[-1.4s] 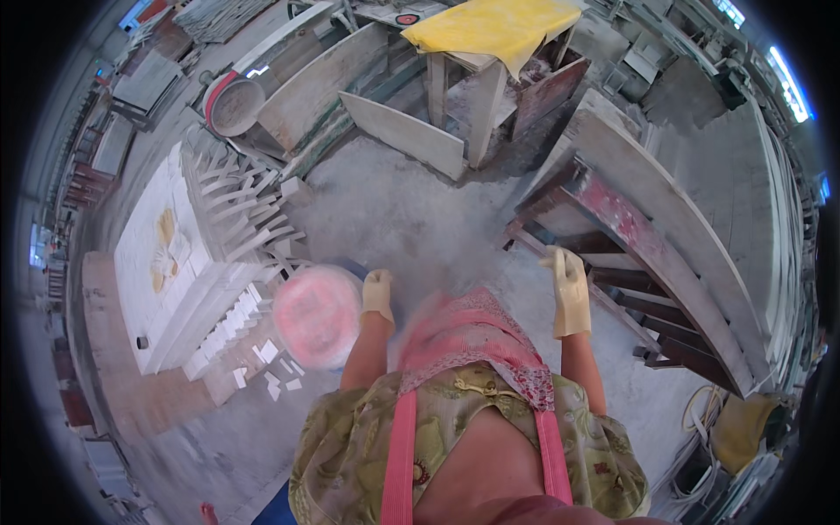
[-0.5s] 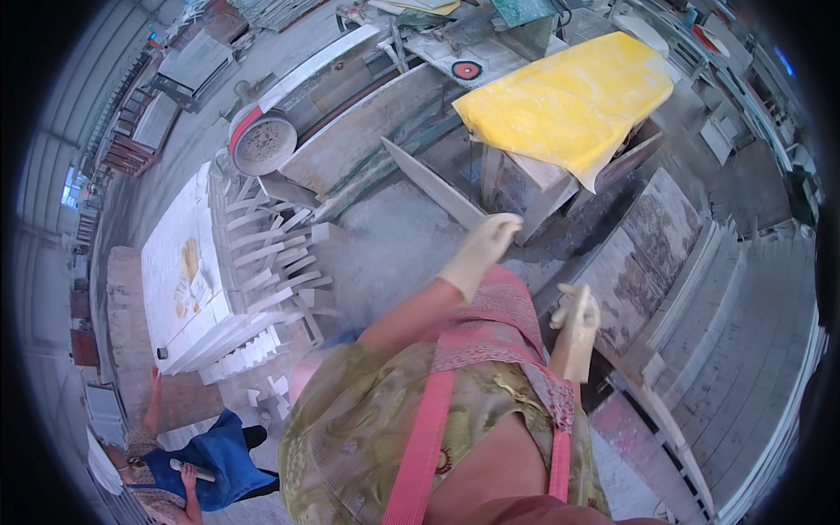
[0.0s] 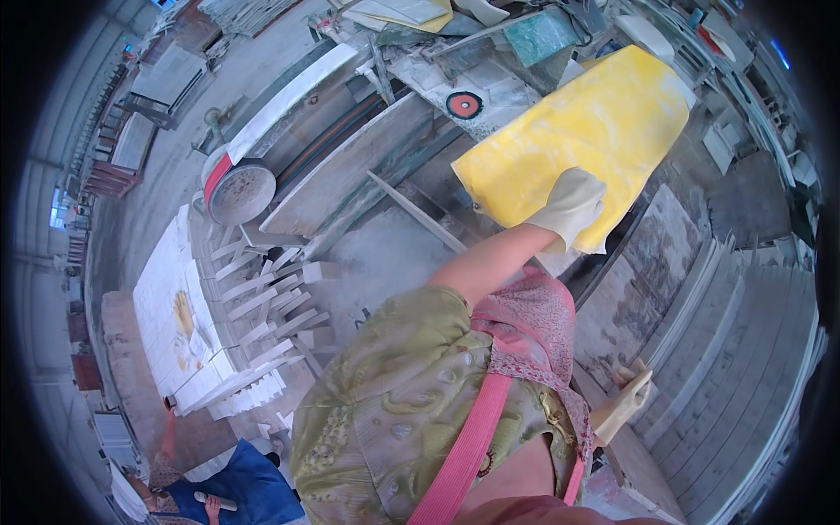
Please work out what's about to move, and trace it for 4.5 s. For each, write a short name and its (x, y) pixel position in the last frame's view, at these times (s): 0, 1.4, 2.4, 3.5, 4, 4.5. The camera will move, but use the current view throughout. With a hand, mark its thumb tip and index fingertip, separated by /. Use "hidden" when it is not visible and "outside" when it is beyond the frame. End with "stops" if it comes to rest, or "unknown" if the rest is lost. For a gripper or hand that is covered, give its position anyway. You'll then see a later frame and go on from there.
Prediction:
left hand: (596, 203)/(591, 197) (556, 215)/(549, 192) (536, 197)/(519, 181) (705, 142)/(700, 144) (702, 134)/(698, 132) (710, 119)/(703, 121)
right hand: (651, 370)/(640, 361) (664, 355)/(652, 357) (688, 385)/(678, 389) (731, 331)/(725, 333) (762, 264)/(754, 270) (763, 224)/(758, 231)

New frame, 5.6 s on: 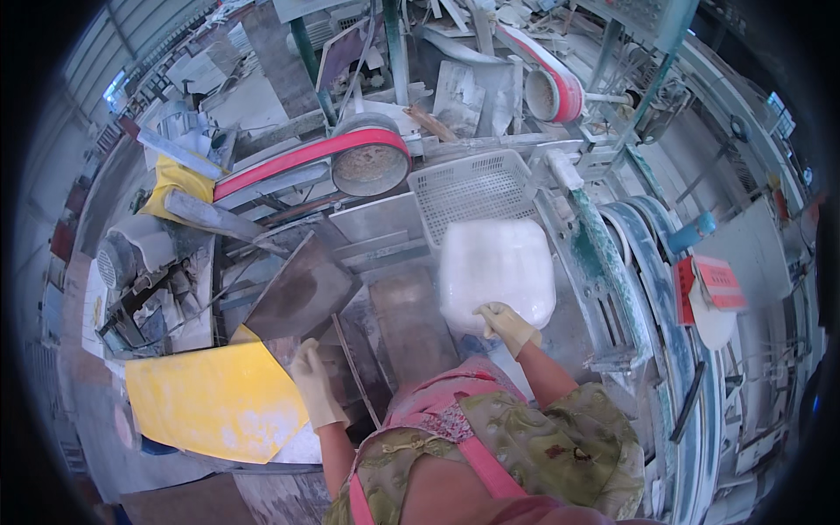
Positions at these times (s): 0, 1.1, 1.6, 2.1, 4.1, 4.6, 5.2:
left hand: (311, 348)/(313, 343) (251, 352)/(254, 355) (248, 358)/(255, 366) (238, 358)/(236, 361) (249, 372)/(240, 375) (214, 298)/(208, 290) (211, 190)/(223, 181)
right hand: (482, 310)/(475, 317) (371, 229)/(376, 240) (394, 214)/(398, 223) (377, 202)/(389, 214) (329, 195)/(332, 189) (296, 188)/(289, 185) (312, 176)/(303, 167)

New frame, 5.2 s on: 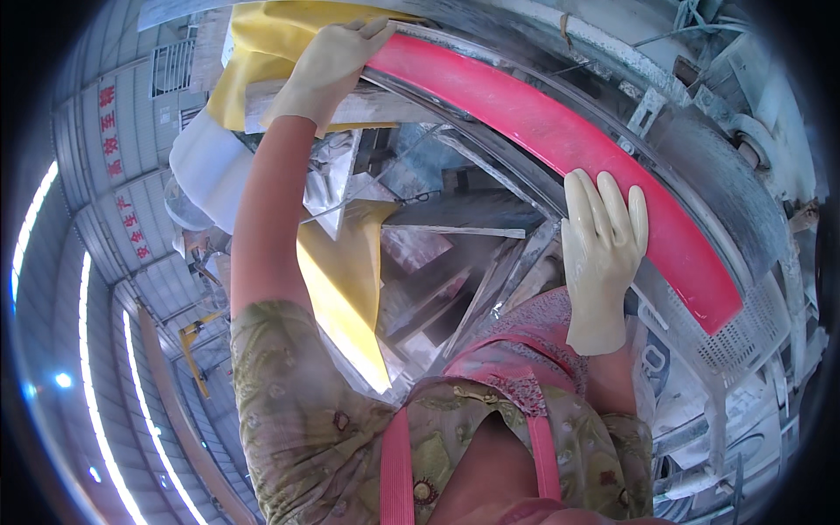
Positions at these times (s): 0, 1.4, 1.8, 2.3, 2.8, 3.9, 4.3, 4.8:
small crumpled yellow cover sheet: (276, 46) (288, 20) (277, 30) (270, 33) (296, 21) (286, 20) stops
left hand: (358, 46)/(392, 24) (320, 53)/(320, 54) (300, 65)/(291, 60) (309, 65)/(292, 58) (301, 57)/(299, 61) (308, 46)/(305, 43) (309, 32)/(299, 29) (310, 33)/(296, 30)
right hand: (579, 208)/(578, 178) (558, 218)/(562, 195) (557, 224)/(562, 203) (564, 230)/(560, 207) (555, 214)/(562, 190) (590, 209)/(593, 190) (598, 209)/(603, 191) (601, 209)/(604, 192)

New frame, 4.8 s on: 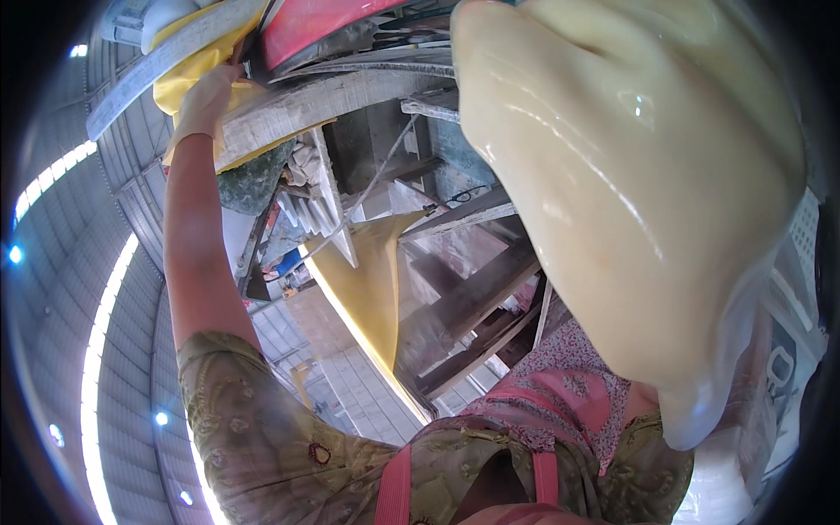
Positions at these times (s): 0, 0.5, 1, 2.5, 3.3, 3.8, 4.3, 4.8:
left hand: (231, 70)/(228, 72) (237, 71)/(232, 75) (236, 68)/(235, 72) (240, 80)/(245, 71) (242, 84)/(251, 70) (244, 87)/(250, 71) (249, 87)/(251, 78) (233, 73)/(240, 65)
right hand: (623, 75)/(614, 42) (607, 73)/(596, 39) (579, 84)/(571, 50) (489, 113)/(505, 83) (486, 119)/(500, 97) (514, 137)/(514, 135) (538, 97)/(532, 89) (644, 65)/(635, 58)

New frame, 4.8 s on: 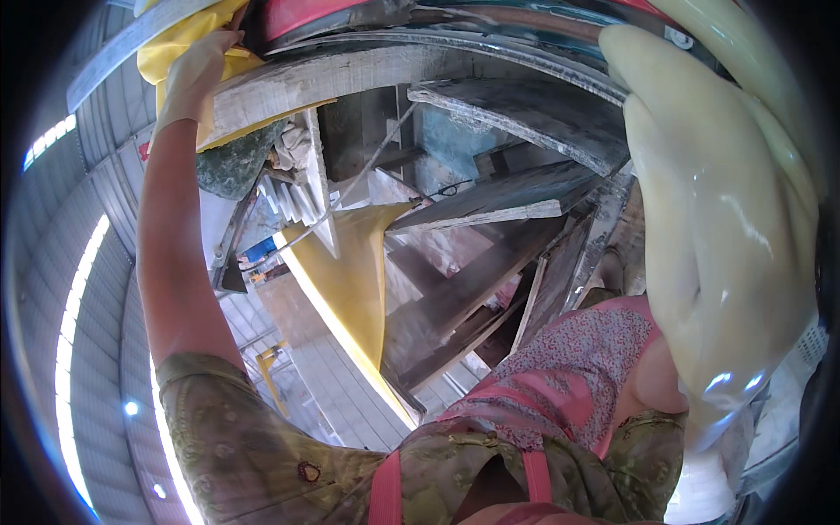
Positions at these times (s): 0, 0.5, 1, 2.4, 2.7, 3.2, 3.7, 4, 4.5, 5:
small crumpled yellow cover sheet: (181, 42) (184, 40) (191, 41) (177, 76) stops
left hand: (227, 41)/(235, 34) (230, 43)/(240, 40) (241, 57)/(249, 41) (382, 318)/(381, 305) (373, 320)/(347, 318) (372, 303)/(357, 314) (369, 286)/(357, 298) (367, 281)/(357, 293) (360, 277)/(351, 290) (349, 268)/(339, 281)
right hand: (699, 108)/(687, 96) (701, 85)/(684, 73) (633, 125)/(615, 100) (679, 91)/(653, 60) (667, 21)/outside outside outside outside outside outside

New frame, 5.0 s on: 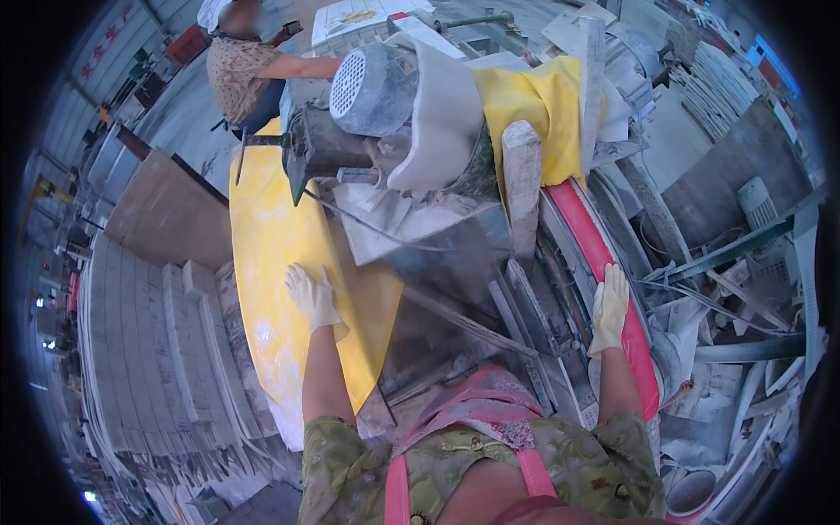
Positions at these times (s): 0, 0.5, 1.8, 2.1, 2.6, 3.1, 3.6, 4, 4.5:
right hand: (602, 284)/(611, 266) (601, 293)/(610, 273) (528, 59)/(527, 58) (531, 59)/(527, 64) (543, 61)/(535, 52) (564, 253)/(598, 226) stops

